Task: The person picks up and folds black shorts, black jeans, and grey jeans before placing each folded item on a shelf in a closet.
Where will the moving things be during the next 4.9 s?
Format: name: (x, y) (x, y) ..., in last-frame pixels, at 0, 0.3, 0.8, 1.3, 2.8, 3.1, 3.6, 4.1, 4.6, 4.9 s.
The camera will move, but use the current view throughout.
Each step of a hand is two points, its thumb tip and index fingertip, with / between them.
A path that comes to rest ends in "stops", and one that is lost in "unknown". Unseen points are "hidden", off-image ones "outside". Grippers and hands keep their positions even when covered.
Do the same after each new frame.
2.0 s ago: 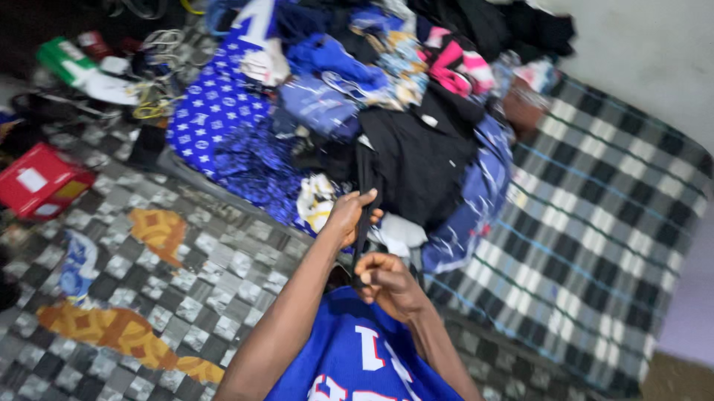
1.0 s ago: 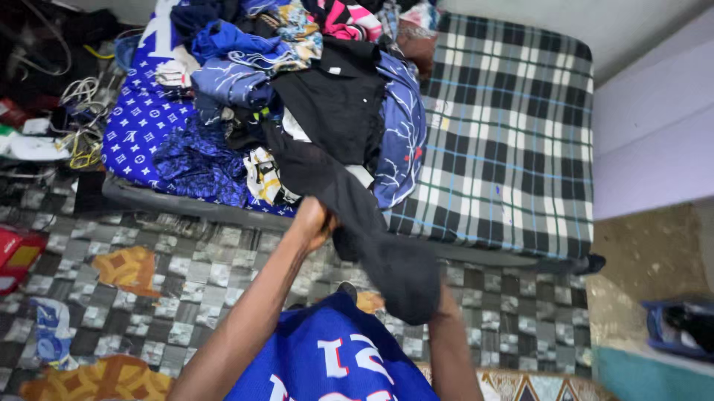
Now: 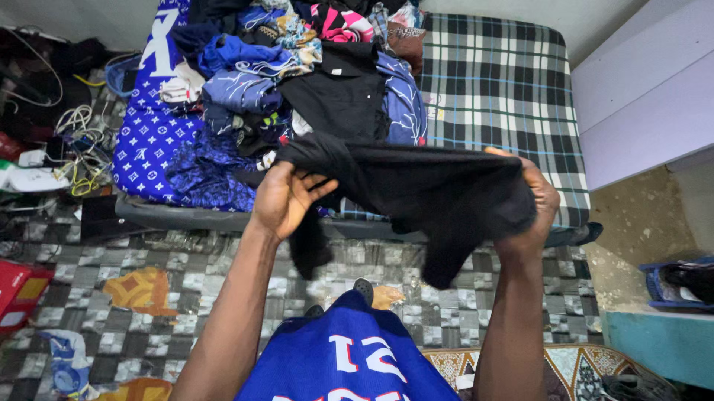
black shorts: (413, 195) (391, 190) (364, 206) (427, 245) (403, 280) (391, 254) (400, 263) (409, 254) (384, 241) (370, 216)
left hand: (294, 156)/(316, 151) (259, 175)/(280, 168) (201, 172)/(195, 157) (194, 183)/(214, 166) (323, 209)/(329, 179) (305, 188)/(314, 154) (311, 202)/(324, 174) (281, 181)/(285, 157) (238, 146)/(244, 131) (215, 144)/(223, 126)
right hand: (492, 169)/(495, 153) (470, 177)/(480, 148) (536, 210)/(562, 151) (641, 177)/(661, 108) (480, 317)/(481, 281) (492, 274)/(475, 261) (537, 254)/(516, 238) (578, 274)/(562, 252) (548, 255)/(575, 225) (521, 249)/(545, 213)

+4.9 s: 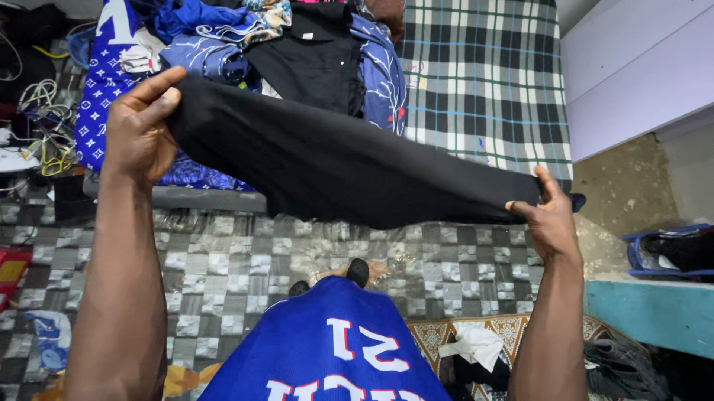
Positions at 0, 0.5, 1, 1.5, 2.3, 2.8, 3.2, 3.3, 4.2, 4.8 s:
black shorts: (351, 173) (354, 207) (357, 209) (385, 218) (385, 204) (382, 198) (381, 199) (381, 193) (375, 256) (364, 195)
left hand: (173, 94)/(181, 74) (223, 139)/(228, 109) (211, 127)/(205, 95) (227, 145)/(222, 136) (218, 128)/(225, 118) (199, 106)/(208, 96) (196, 103)/(204, 95) (179, 92)/(188, 84) (388, 188)/(401, 191) (358, 170)/(372, 174)
right hand: (509, 204)/(534, 165) (521, 206)/(540, 178) (532, 250)/(537, 249) (595, 229)/(602, 219) (588, 242)/(596, 233) (588, 238)/(588, 228) (590, 238)/(594, 230) (617, 255)/(623, 244) (400, 186)/(401, 179) (377, 218)/(392, 169)

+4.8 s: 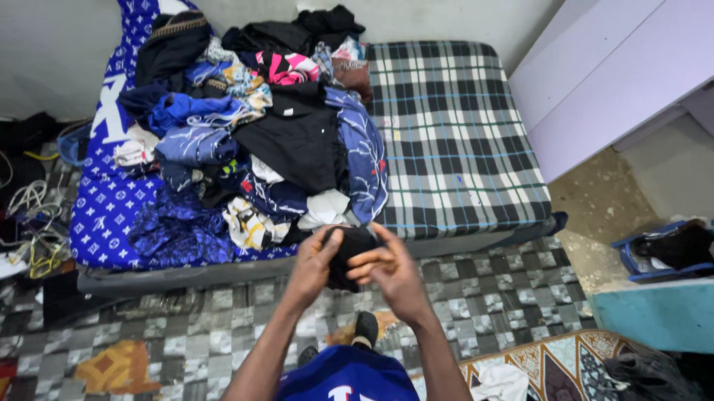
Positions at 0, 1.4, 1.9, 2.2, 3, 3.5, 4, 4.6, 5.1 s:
black shorts: (348, 254) (272, 243) (257, 245) (236, 249) (266, 240) (261, 242) (274, 250) (339, 243) (387, 170)
left hand: (339, 232)/(353, 233) (244, 172)/(260, 178) (227, 179)/(244, 184) (233, 182)/(253, 187) (236, 178)/(254, 174) (212, 175)/(231, 169) (193, 190)/(203, 178) (257, 204)/(245, 212) (262, 178)/(323, 181)
right hand: (364, 273)/(370, 225) (315, 270)/(322, 266) (286, 315)/(288, 297) (264, 277)/(272, 266) (299, 271)/(311, 257) (327, 255)/(338, 240) (413, 239)/(422, 221) (534, 252)/(533, 239) (501, 214)/(465, 199)

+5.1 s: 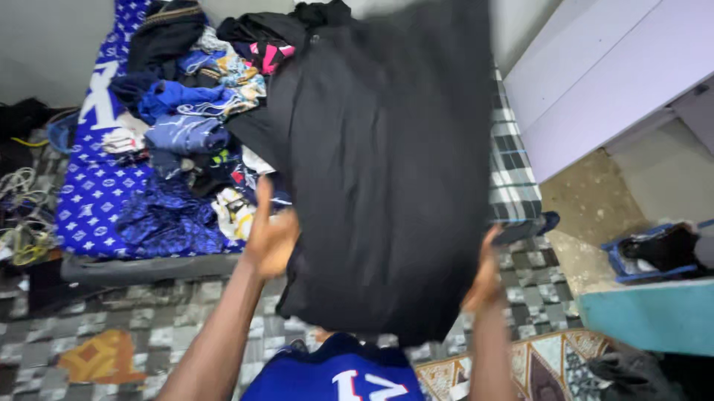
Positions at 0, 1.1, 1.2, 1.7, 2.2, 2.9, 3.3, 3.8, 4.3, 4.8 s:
black shorts: (385, 184) (418, 254) (426, 254) (476, 248) (502, 212) (508, 93) (510, 69) (472, 155) (471, 165) (485, 137)
left hand: (263, 184)/(321, 190) (347, 223)/(344, 206) (357, 219)/(363, 208) (405, 217)/(405, 205) (433, 190)/(429, 178) (451, 60)/(464, 55) (448, 87)/(468, 74) (441, 201)/(445, 194) (441, 166)/(418, 169) (443, 139)/(440, 140)
right hand: (495, 235)/(461, 217) (506, 266)/(505, 255) (513, 260)/(510, 248) (555, 259)/(564, 243) (585, 227)/(593, 218) (599, 88)/(596, 82) (603, 110)/(591, 107) (538, 194)/(530, 197) (510, 171)/(520, 171) (539, 142)/(545, 139)

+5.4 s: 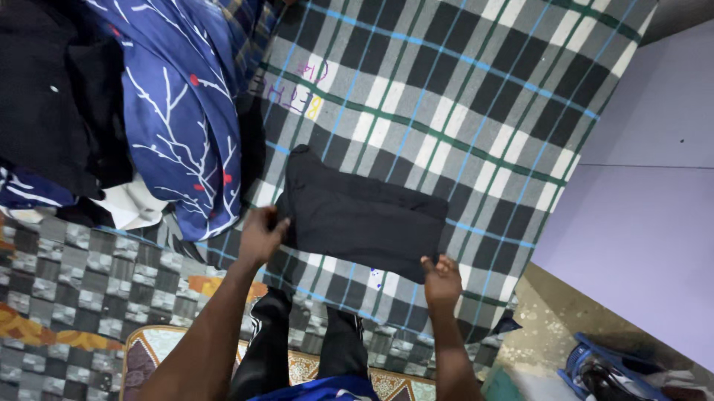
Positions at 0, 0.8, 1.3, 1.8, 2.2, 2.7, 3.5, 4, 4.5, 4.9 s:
black shorts: (363, 217) (323, 203) (324, 200) (298, 252) (301, 381) outside outside outside outside outside
left hand: (287, 225)/(275, 218) (287, 193)/(316, 203) (292, 215)/(275, 197) (236, 261)/(270, 257) (221, 326)/(285, 321) outside outside outside outside outside
right hand: (423, 260)/(434, 265) (303, 246)/(322, 221) (333, 230)/(362, 218) (315, 272)/(313, 249) outside/(337, 372) outside outside outside outside outside

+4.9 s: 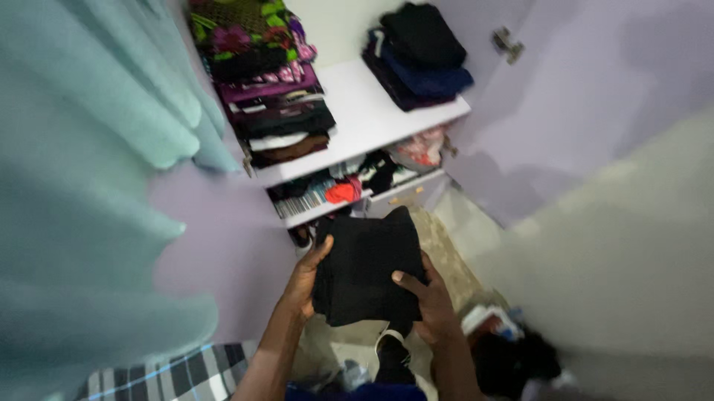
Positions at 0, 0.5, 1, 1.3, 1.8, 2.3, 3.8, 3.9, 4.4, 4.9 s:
black shorts: (368, 268) (379, 166) (336, 105) (278, 36) (218, 18) (220, 24) hidden hidden hidden hidden
left hand: (329, 240)/(347, 235) (356, 153)/(335, 131) (313, 97)/(287, 69) (252, 32)/outside (222, 16)/(179, 5) (216, 47)/(200, 44) outside outside outside outside
right hand: (397, 274)/(400, 248) (404, 165)/(399, 151) (365, 105)/(357, 90) (314, 40)/(304, 20) (240, 7)/outside (230, 47)/(223, 25) outside outside outside outside

